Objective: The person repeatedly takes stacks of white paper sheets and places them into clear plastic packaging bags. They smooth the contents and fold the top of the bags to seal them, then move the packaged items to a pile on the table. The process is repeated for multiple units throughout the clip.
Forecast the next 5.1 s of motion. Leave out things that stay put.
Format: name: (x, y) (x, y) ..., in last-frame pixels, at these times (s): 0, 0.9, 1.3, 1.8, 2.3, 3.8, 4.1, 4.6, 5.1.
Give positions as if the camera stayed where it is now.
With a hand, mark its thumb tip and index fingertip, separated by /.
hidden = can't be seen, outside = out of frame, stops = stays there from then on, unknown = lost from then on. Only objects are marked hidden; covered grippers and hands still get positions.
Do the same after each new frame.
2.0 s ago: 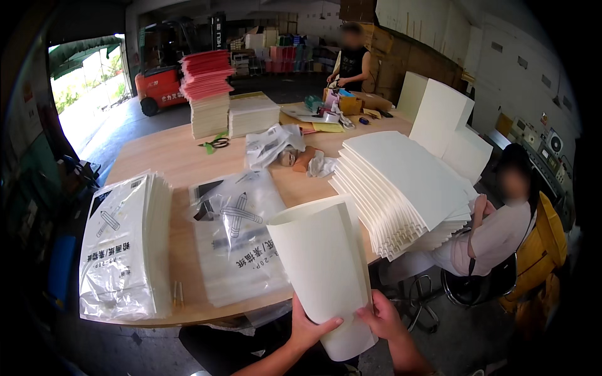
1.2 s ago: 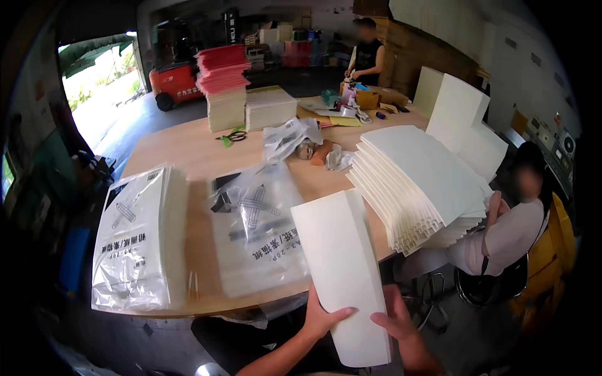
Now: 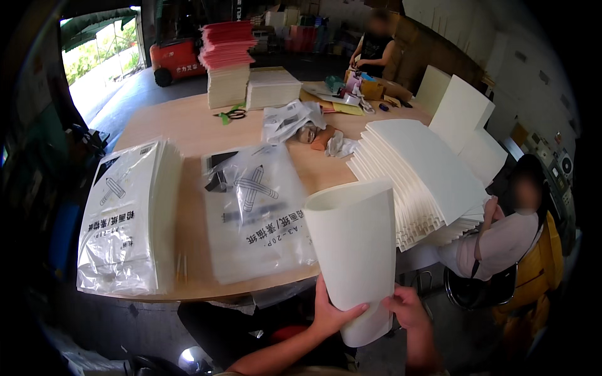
bundle of white paper sheets: (356, 258) (417, 260) (392, 264) (382, 266) (386, 270) (367, 270) (353, 271) (357, 276) (347, 265)
clear printed plastic bag: (256, 211) (256, 211) (268, 211) (264, 205) (266, 204) (277, 205) (282, 206) (284, 223) (288, 223)
left hand: (366, 304)/(337, 266) (291, 297)/(292, 284) (287, 282)/(279, 281) (285, 263)/(289, 258) (294, 259)/(297, 233) (308, 263)/(314, 236) (302, 257)/(312, 229) (325, 296)/(345, 273) (337, 295)/(348, 273)
right hand: (383, 300)/(378, 294) (430, 298)/(429, 295) (411, 299)/(410, 297) (405, 308)/(405, 305) (410, 308)/(412, 308) (395, 311)/(398, 307) (387, 310)/(391, 306) (380, 306)/(385, 301) (367, 293)/(370, 290)

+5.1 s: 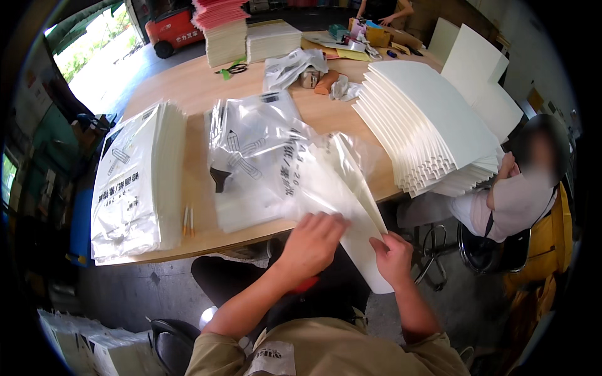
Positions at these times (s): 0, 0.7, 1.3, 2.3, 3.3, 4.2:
bundle of white paper sheets: (352, 209) (350, 205) (361, 178) (321, 180) (306, 162) (309, 160)
clear printed plastic bag: (282, 162) (280, 155) (329, 122) (319, 153) (307, 148) (308, 158)
left hand: (339, 240)/(348, 215) (375, 167)/(372, 165) (385, 232)/(396, 201) (298, 252)/(297, 254) (280, 233)/(275, 220) (282, 237)/(284, 237)
right hand: (372, 240)/(376, 237) (377, 238)/(382, 234) (378, 218)/(380, 219) (337, 163)/(335, 173) (309, 149)/(314, 161) (313, 146)/(322, 149)

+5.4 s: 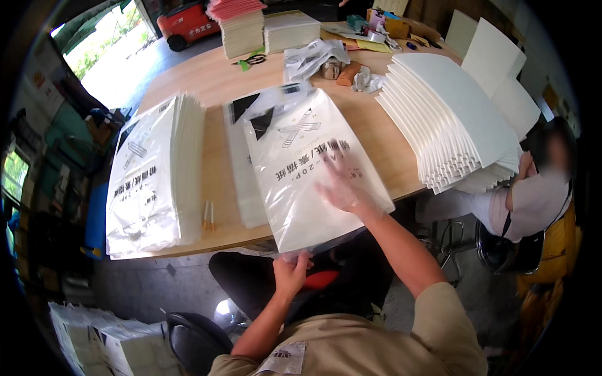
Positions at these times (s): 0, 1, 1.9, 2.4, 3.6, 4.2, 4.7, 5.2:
bundle of white paper sheets: (315, 169) (333, 182) (334, 175) (337, 176) (136, 160) (138, 175) (150, 155) (150, 155)
clear printed plastic bag: (315, 171) (333, 185) (333, 179) (338, 181) (141, 165) (140, 181) (143, 170) (143, 170)
left hand: (305, 248)/(308, 253) (301, 263)/(309, 244) (316, 251)/(309, 245) (307, 264)/(283, 228) (109, 214)/(109, 206) (106, 232)/(104, 233) (227, 236)/(223, 226) (240, 233)/(237, 222)
right hand: (318, 183)/(325, 153) (336, 250)/(328, 227) (349, 251)/(343, 255) (417, 226)/(403, 223) (166, 166)/(177, 161) (199, 219)/(208, 219) (340, 240)/(338, 242) (351, 248)/(349, 251)

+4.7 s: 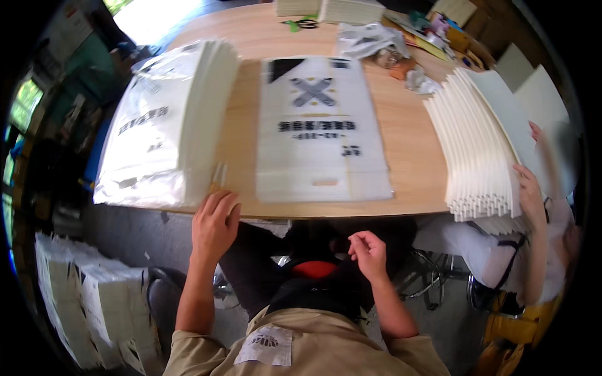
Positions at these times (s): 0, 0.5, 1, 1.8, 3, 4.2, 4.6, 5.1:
left hand: (234, 208)/(232, 196) (247, 206)/(248, 193) (269, 187)/(261, 164) (273, 185)/(265, 163) (265, 185)/(263, 166) stops
right hand: (351, 238)/(348, 240) (358, 248)/(355, 251) (364, 248)/(361, 251) unknown

